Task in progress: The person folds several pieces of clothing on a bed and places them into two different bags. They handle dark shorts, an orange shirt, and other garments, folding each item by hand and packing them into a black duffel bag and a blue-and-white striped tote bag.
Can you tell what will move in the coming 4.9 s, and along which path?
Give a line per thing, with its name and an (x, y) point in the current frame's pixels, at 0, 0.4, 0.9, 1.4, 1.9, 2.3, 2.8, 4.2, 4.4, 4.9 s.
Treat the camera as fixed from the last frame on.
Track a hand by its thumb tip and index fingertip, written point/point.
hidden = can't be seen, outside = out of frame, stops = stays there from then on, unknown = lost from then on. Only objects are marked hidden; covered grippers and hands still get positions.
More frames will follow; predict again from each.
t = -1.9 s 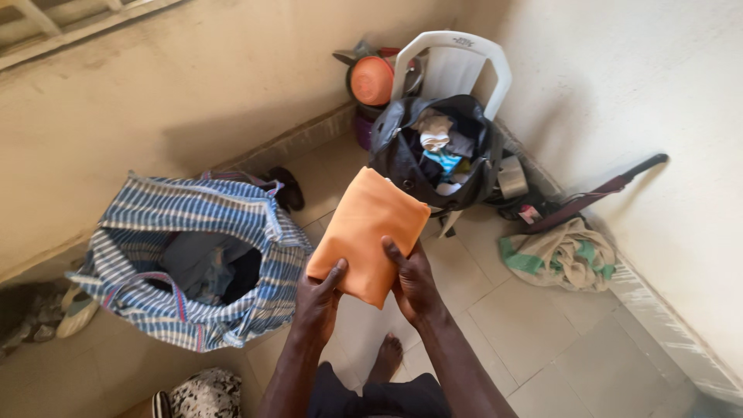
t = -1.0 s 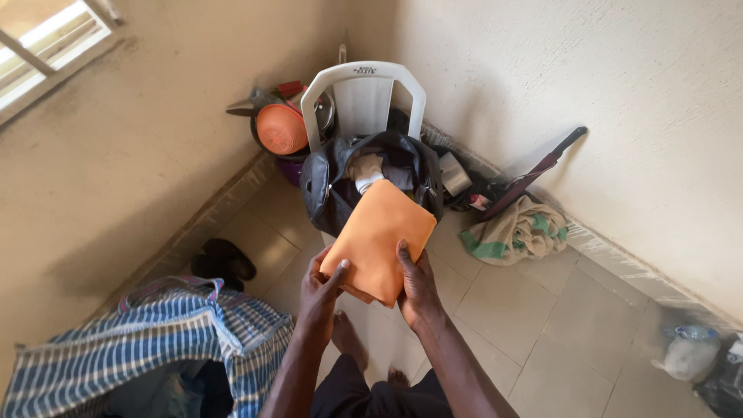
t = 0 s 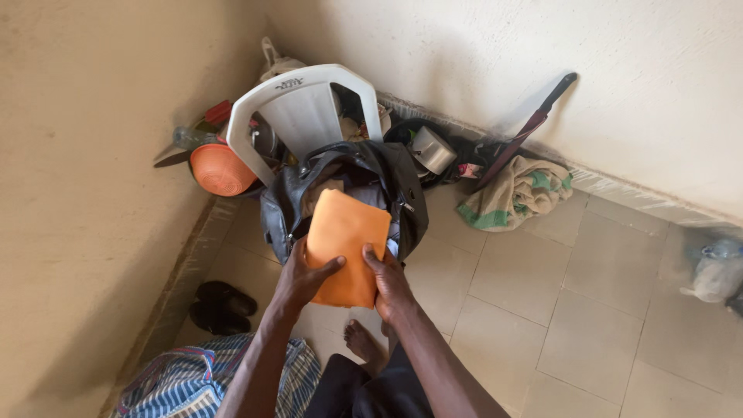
folded orange shirt: (346, 248) (346, 244) (353, 232) (379, 226) (385, 217) (389, 215) (408, 223) (392, 217) stops
left hand: (343, 256)/(313, 234) (358, 240)/(332, 226) (361, 227)/(338, 216) (385, 220)/(368, 202) (399, 205)/(362, 189) (416, 217)/(397, 180) (415, 206)/(405, 188) (330, 250)/(325, 222) (314, 252)/(309, 229) (299, 239)/(294, 239)
right hand: (368, 245)/(363, 237) (385, 226)/(383, 222) (391, 215)/(398, 203) (413, 210)/(419, 192) (414, 203)/(422, 188) (421, 196)/(433, 193) (424, 195)/(433, 192) (338, 226)/(332, 201) (329, 233)/(325, 207) (335, 238)/(327, 217)

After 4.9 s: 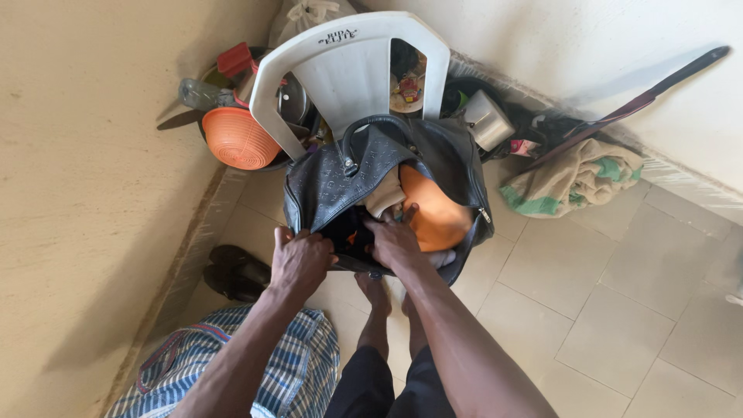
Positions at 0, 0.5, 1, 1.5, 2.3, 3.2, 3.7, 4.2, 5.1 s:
left hand: (333, 257)/(326, 255) (358, 238)/(355, 230) (354, 256)/(372, 241) (332, 294)/(354, 261) outside outside outside outside outside
right hand: (375, 247)/(366, 218) (390, 236)/(380, 221) (429, 267)/(410, 248) (447, 271)/(421, 254) (457, 368)/(414, 348) outside outside outside outside

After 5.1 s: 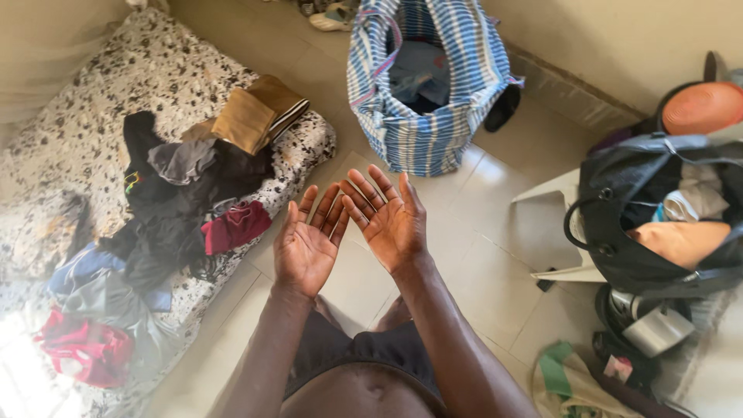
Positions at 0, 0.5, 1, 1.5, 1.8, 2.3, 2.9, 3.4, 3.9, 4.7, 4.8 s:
folded tan garment: (244, 121) (244, 121) (244, 121) (244, 121) (244, 121) (244, 121) (244, 121) (244, 121) (244, 121) (249, 143) (245, 137)
left hand: (288, 204)/(313, 189) (201, 212)/(228, 195) (94, 253)/(124, 230) (64, 260)/(91, 237) (83, 203)/(110, 184) (115, 153)/(138, 138) (122, 125)/(147, 117) (135, 111)/(156, 107) (201, 147)/(214, 150) (234, 147)/(223, 141) (238, 146)/(230, 144)
right hand: (409, 174)/(371, 170) (294, 172)/(271, 174) (181, 200)/(170, 203) (131, 196)/(121, 206) (151, 141)/(141, 154) (175, 87)/(164, 106) (175, 71)/(167, 89) (186, 47)/(178, 61) (234, 85)/(227, 98) (252, 125)/(259, 136) (250, 124)/(254, 134)

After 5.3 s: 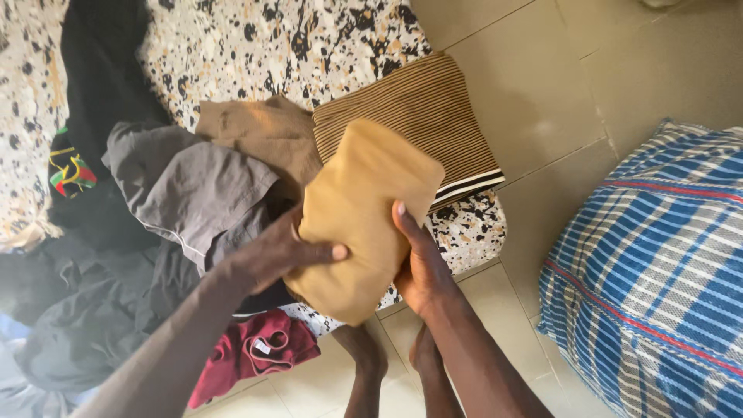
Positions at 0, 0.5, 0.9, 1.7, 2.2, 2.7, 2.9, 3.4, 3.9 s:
folded tan garment: (362, 221) (384, 293) (473, 320) outside outside outside outside outside outside
left hand: (346, 253)/(347, 201) (365, 315)/(374, 282) (443, 351)/(429, 299) outside outside outside outside outside outside
right hand: (402, 209)/(384, 195) (421, 268)/(410, 250) (516, 368)/(488, 299) outside outside outside outside outside outside

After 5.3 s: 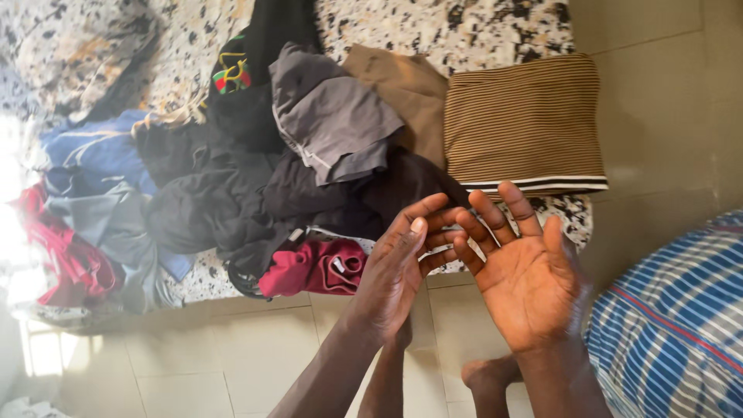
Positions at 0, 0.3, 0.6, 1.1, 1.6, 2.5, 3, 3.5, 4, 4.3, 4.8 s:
dark shorts with white side stripe: (215, 212) (215, 212) (215, 212) (215, 212) (203, 221) (156, 293) (183, 391) outside hidden hidden hidden
left hand: (416, 221)/(441, 200) (336, 220)/(356, 203) (294, 244)/(305, 233) (243, 245)/(209, 235) (241, 235)/(241, 236) (175, 343)/(181, 325) (81, 330)/(127, 294) unknown
right hand: (563, 220)/(504, 186) (427, 198)/(396, 184) (349, 217)/(330, 207) (287, 231)/(282, 226) (252, 251)/(254, 247) (196, 285)/(191, 273) outside/(132, 393) unknown

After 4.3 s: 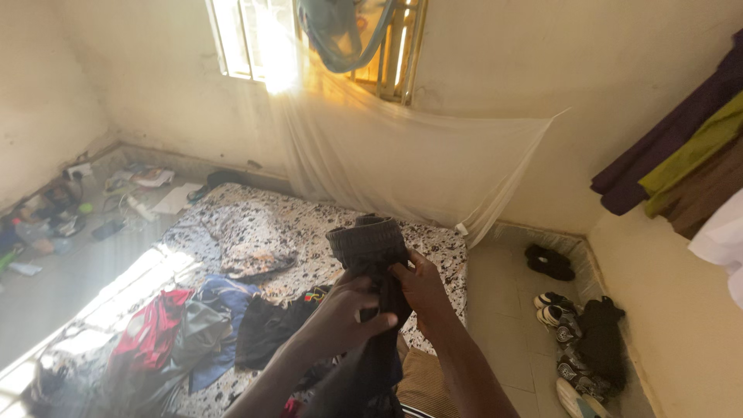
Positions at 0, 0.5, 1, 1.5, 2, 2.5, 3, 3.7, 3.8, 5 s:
dark shorts with white side stripe: (369, 304) (357, 275) (316, 263) (300, 291) (340, 342) (371, 328) (336, 300) (325, 347) (323, 339) (305, 330)
left hand: (391, 317)/(380, 309) (338, 249)/(343, 234) (306, 244)/(320, 228) (286, 246)/(297, 213) (304, 282)/(320, 242) (350, 250)/(346, 221) (328, 234)/(311, 172) (295, 258)/(306, 266) (296, 251)/(302, 253) (247, 269)/(238, 256)
right hand: (390, 264)/(387, 253) (340, 266)/(346, 251) (347, 243)/(376, 222) (342, 246)/(370, 237) (348, 280)/(377, 232) (405, 266)/(436, 252) (398, 260)/(401, 269) (397, 295)/(435, 269) (385, 295)/(432, 258) (355, 281)/(366, 252)

